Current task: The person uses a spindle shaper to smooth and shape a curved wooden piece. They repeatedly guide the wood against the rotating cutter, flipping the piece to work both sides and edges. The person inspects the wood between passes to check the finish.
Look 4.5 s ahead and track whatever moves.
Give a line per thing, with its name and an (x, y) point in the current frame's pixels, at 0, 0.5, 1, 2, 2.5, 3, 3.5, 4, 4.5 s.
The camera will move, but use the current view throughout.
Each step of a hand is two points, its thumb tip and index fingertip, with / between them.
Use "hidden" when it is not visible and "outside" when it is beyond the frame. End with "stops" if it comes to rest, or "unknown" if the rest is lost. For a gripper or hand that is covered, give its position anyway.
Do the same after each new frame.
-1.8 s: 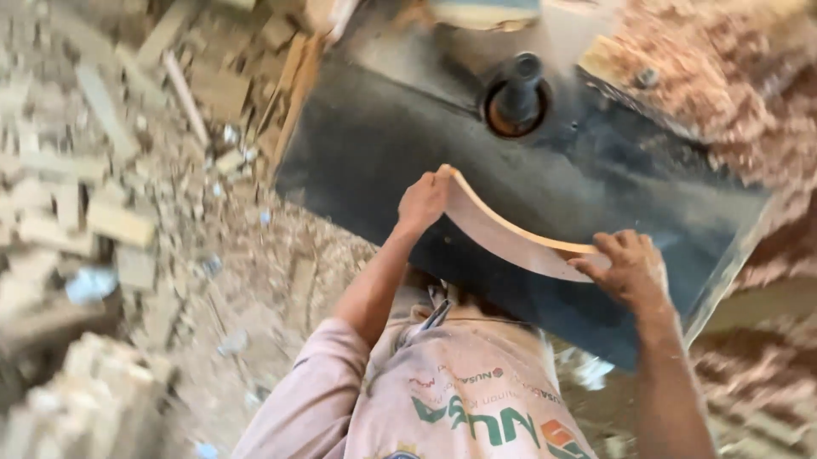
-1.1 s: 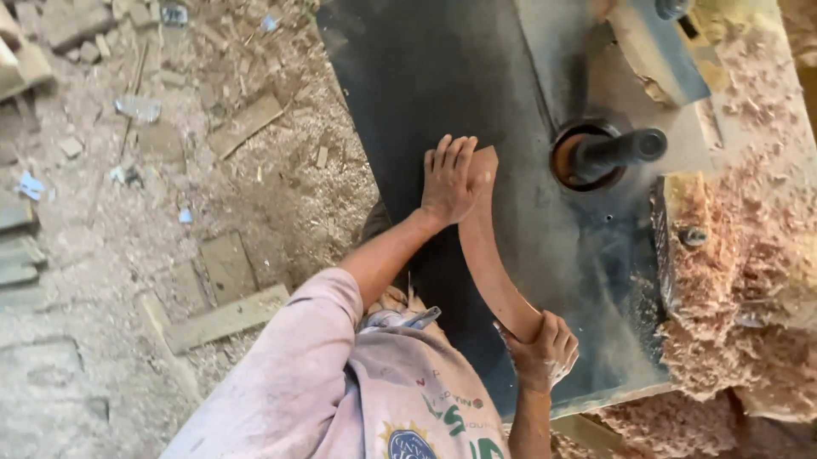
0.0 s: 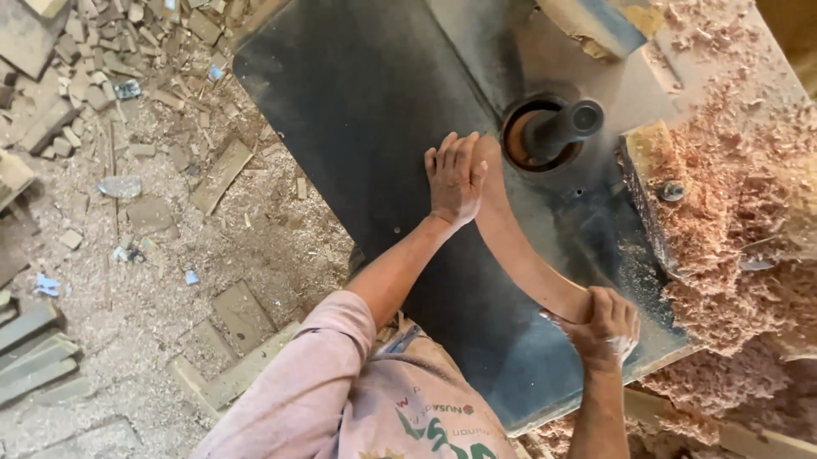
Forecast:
curved wooden piece: (513, 252) (529, 239) (531, 235) (532, 220) (534, 211) (532, 229) (534, 224) (535, 209) (536, 200)
left hand: (484, 163)/(475, 134) (509, 145)/(500, 116) (511, 138)/(502, 110) (511, 124)/(503, 96) (512, 112)/(503, 88) (511, 133)/(502, 105) (512, 124)/(503, 98) (515, 115)/(504, 91) (514, 105)/(503, 81)
right hand: (550, 311)/(591, 287) (560, 304)/(602, 279) (560, 295)/(606, 274) (558, 282)/(607, 261) (560, 266)/(608, 256) (567, 293)/(607, 269) (566, 285)/(610, 262) (566, 269)/(614, 258) (570, 259)/(614, 249)

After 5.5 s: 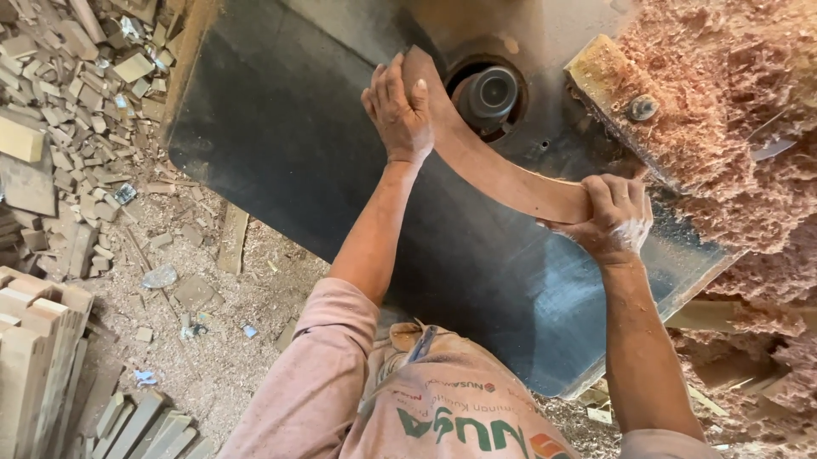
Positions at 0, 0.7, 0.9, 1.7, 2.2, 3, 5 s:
curved wooden piece: (483, 168) (475, 159) (474, 158) (461, 148) (453, 141) (450, 234) outside
left hand: (420, 81)/(401, 59) (411, 71)/(392, 49) (409, 69)/(389, 47) (395, 60)/(376, 38) (386, 53)/(367, 31) (383, 196)/(338, 159) (364, 301)/(375, 298)
right hand: (542, 212)/(586, 188) (533, 212)/(581, 179) (530, 208)/(578, 175) (519, 199)/(568, 165) (511, 192)/(560, 159) (532, 254)/(553, 244) (436, 440)/(423, 458)

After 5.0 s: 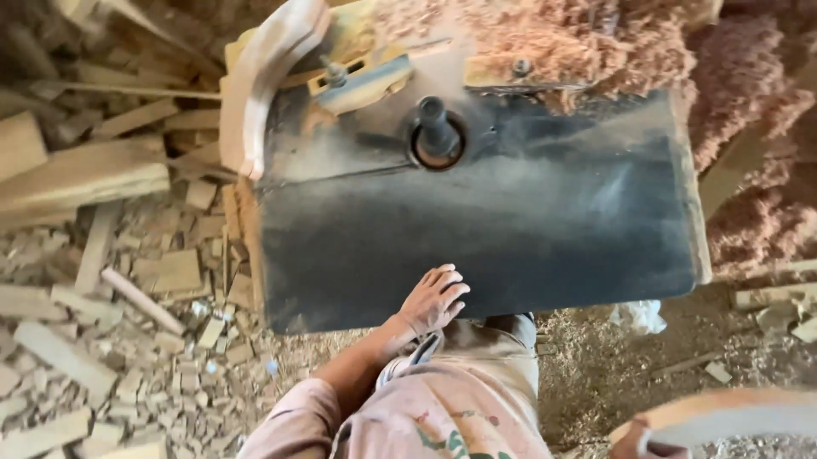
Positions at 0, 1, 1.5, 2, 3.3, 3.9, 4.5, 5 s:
curved wooden piece: (730, 414) (497, 259) (514, 215) (494, 186) (485, 171) (482, 166) (494, 173) (493, 171)
left hand: (462, 299)/(467, 287) (423, 234)/(398, 225) (431, 193)/(404, 189) (418, 167)/(392, 161) (409, 150)/(385, 146) (403, 147)/(380, 142) (414, 152)/(390, 149) (412, 150)/(388, 146)
right hand: (644, 416)/(650, 445) (581, 265)/(569, 220) (590, 217)/(584, 175) (571, 183)/(566, 143) (554, 170)/(560, 131) (546, 163)/(555, 127) (563, 171)/(567, 133) (559, 170)/(565, 131)

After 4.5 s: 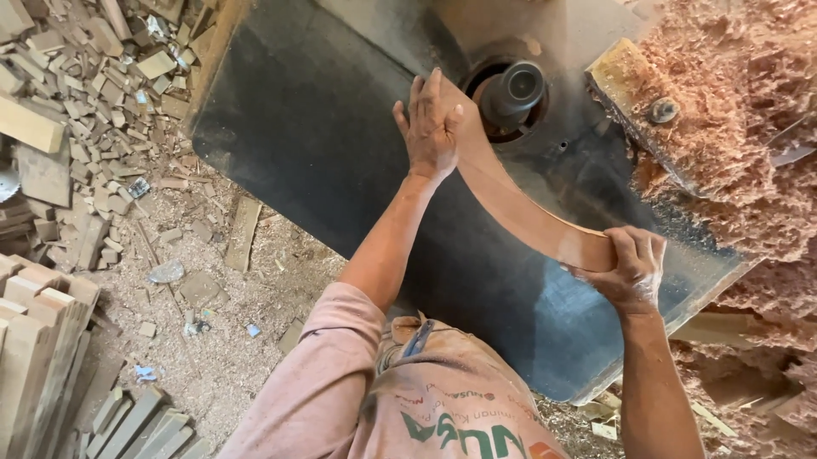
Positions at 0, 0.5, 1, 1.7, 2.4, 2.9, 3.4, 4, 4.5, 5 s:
curved wooden piece: (509, 205) (510, 202) (512, 202) (514, 198) (512, 188) (510, 189) (505, 184) (503, 179) (501, 176) (497, 170)
left hand: (457, 106)/(437, 74) (458, 100)/(439, 68) (459, 99)/(440, 68) (458, 95)/(440, 64) (459, 88)/(440, 56) (453, 84)/(434, 53) (451, 80)/(431, 48) (450, 76)/(431, 45) (449, 74)/(429, 43) (445, 69)/(426, 38)
right hand: (566, 261)/(609, 234) (565, 258)/(609, 230) (565, 255)/(611, 229) (569, 251)/(611, 226) (568, 246)/(614, 217) (562, 239)/(606, 216) (559, 237)/(603, 213) (557, 234)/(601, 209) (556, 230)/(602, 204) (554, 221)/(598, 199)

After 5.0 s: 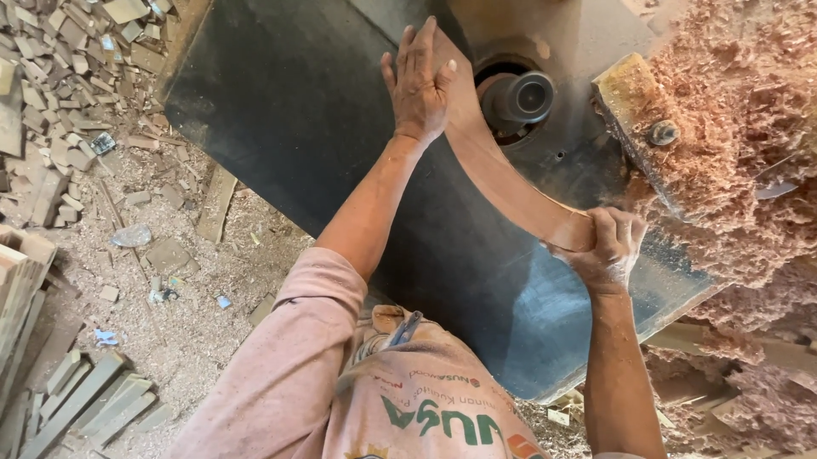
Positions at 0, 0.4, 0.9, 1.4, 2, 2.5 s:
curved wooden piece: (494, 176) (492, 170) (488, 165) (487, 160) (483, 150) (474, 139)
left hand: (450, 63)/(433, 26) (448, 58)/(430, 21) (444, 51)/(428, 16) (442, 47)/(425, 9) (436, 36)/outside (428, 27)/outside
right hand: (545, 233)/(591, 216) (542, 231)/(589, 211) (542, 226)/(588, 206) (542, 218)/(589, 200) (541, 212)/(586, 189) (533, 206)/(581, 181)

